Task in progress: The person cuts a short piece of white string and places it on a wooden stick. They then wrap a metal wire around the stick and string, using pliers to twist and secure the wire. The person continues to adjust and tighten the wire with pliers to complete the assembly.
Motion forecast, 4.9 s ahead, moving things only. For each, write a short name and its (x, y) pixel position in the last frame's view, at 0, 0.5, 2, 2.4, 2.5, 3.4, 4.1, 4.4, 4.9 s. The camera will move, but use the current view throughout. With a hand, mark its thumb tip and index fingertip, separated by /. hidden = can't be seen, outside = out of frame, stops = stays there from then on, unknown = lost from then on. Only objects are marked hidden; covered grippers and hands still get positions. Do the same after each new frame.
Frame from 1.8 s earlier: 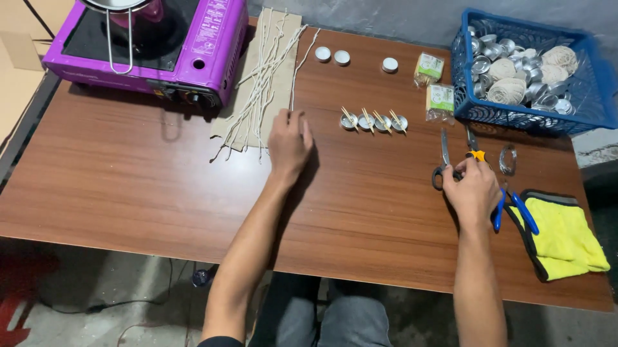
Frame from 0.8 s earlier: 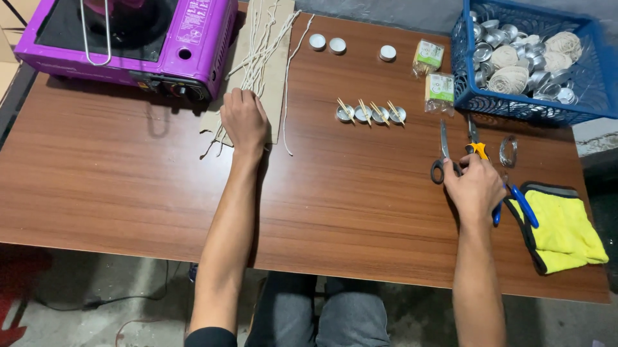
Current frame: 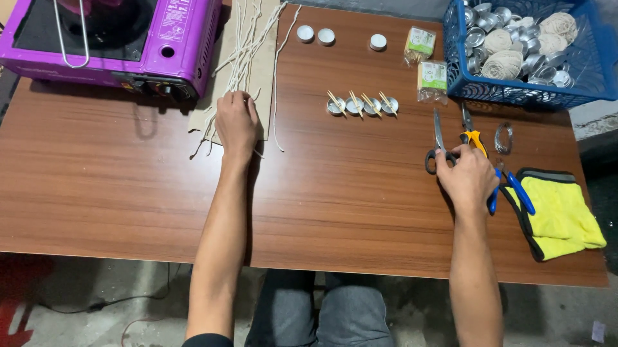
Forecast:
black-handled scissors: (440, 146) (440, 145) (370, 160) (365, 164) stops
length of white string: (249, 116) (265, 109) (326, 136) (332, 143) (333, 145) (336, 150) stops
left hand: (249, 100)/(247, 101) (272, 98)/(273, 98) (333, 134)/(332, 135) (342, 143)/(340, 142) (343, 145)/(342, 145) (346, 148)/(346, 147) stops
right hand: (439, 154)/(455, 156) (435, 161)/(453, 162) (380, 173)/(372, 190) (367, 178)/(363, 198) stops

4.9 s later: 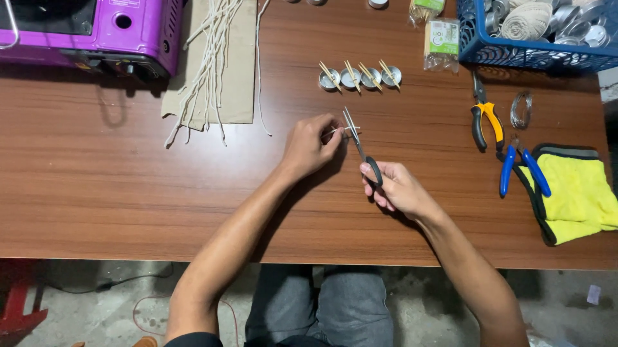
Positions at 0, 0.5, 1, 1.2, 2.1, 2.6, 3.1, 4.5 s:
black-handled scissors: (362, 152) (360, 152) (402, 127) (426, 108) (456, 114) (456, 116) (453, 116) (440, 128)
length of white string: (329, 133) (328, 132) (311, 117) (270, 93) (226, 84) (229, 78) (231, 71) (231, 71)
toothpick packet with green label: (426, 7) (426, 7) (426, 7) (426, 7) (426, 7) (426, 7) (426, 7) outside
left hand: (340, 132)/(338, 130) (341, 131)/(337, 129) (324, 114)/(323, 112) (277, 85)/(277, 80) (230, 68)/(226, 65) (253, 67)/(250, 65) (261, 93)/(261, 89) (264, 87)/(261, 87)
right hand: (362, 166)/(365, 185) (360, 170)/(365, 186) (392, 146)/(394, 156) (418, 134)/(429, 131) (445, 131)/(464, 129) (446, 134)/(462, 126) (442, 135)/(461, 124) (429, 21)/(428, 17)

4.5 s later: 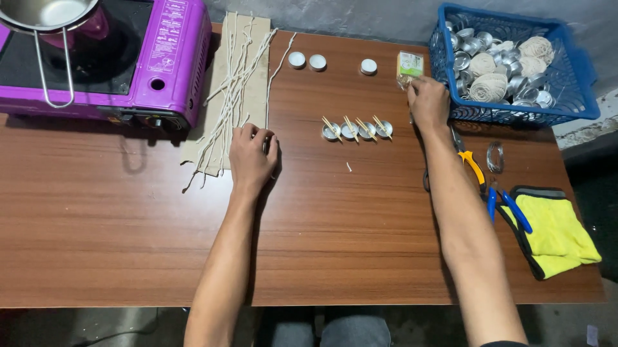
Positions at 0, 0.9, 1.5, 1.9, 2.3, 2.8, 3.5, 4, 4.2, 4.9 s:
toothpick packet with green label: (410, 67) (413, 68) (415, 67) (411, 66) (396, 73) stops
pair of wooden toothpicks: hidden hidden hidden hidden hidden hidden hidden hidden (404, 90) (405, 123)
right hand: (410, 86)/(409, 83) (410, 86)/(413, 85) (408, 85)/(414, 87) (404, 83)/(407, 75) (401, 89)/(398, 85) (395, 95)/(400, 91) (402, 92)/(409, 93) (401, 92)/(407, 92) (406, 93)/(409, 97) (412, 130)/(415, 133)

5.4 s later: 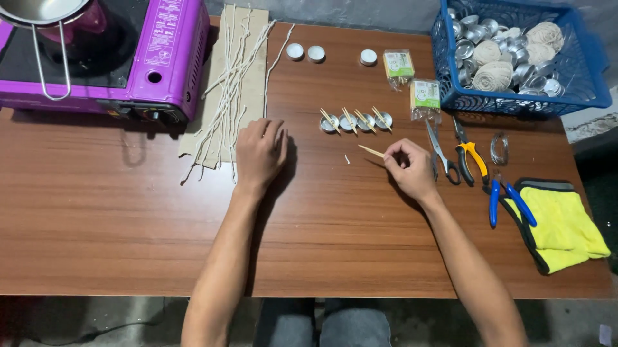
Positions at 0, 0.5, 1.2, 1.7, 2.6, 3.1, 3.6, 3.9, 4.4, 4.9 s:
pair of wooden toothpicks: (375, 153) (363, 168) (359, 167) stops
left hand: (284, 132)/(282, 124) (342, 168)/(346, 163) (344, 165)/(345, 170) (344, 169)/(346, 167) (343, 169)/(346, 168) (344, 171)/(345, 171) (342, 167)/(342, 167) (340, 166)/(341, 164) (342, 167)/(344, 167) (344, 170)/(345, 171)
right hand: (386, 157)/(386, 158) (373, 170)/(373, 170) (372, 169)/(374, 174) (370, 170)/(370, 172) (367, 169)/(365, 170) (363, 170)/(361, 172) (364, 169)/(360, 168) stops

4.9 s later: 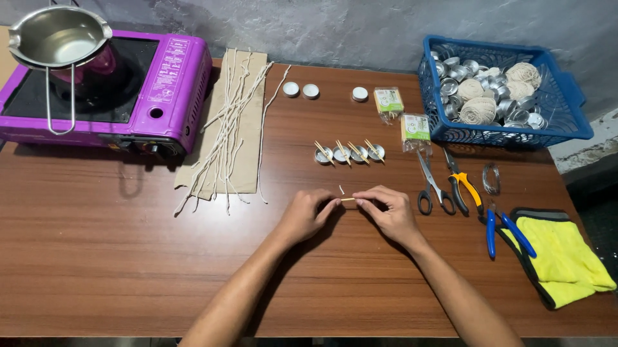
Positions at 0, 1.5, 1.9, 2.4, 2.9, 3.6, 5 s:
short snippet of white string: (341, 189) hidden hidden (350, 195) (348, 197) stops
pair of wooden toothpicks: (349, 200) (349, 186) (348, 190) (351, 195) (349, 196) (344, 200) (346, 201)
left hand: (337, 202)/(339, 203) (330, 190)/(335, 189) (333, 192)/(338, 191) (335, 196)/(341, 192) (336, 197)/(340, 191) (335, 201)/(341, 199) (339, 209)/(343, 207)
right hand: (357, 200)/(352, 196) (371, 186)/(372, 176) (360, 194)/(365, 176) (351, 201)/(350, 187) (349, 202)/(346, 190) (350, 200)/(343, 195) (349, 200)/(346, 196)

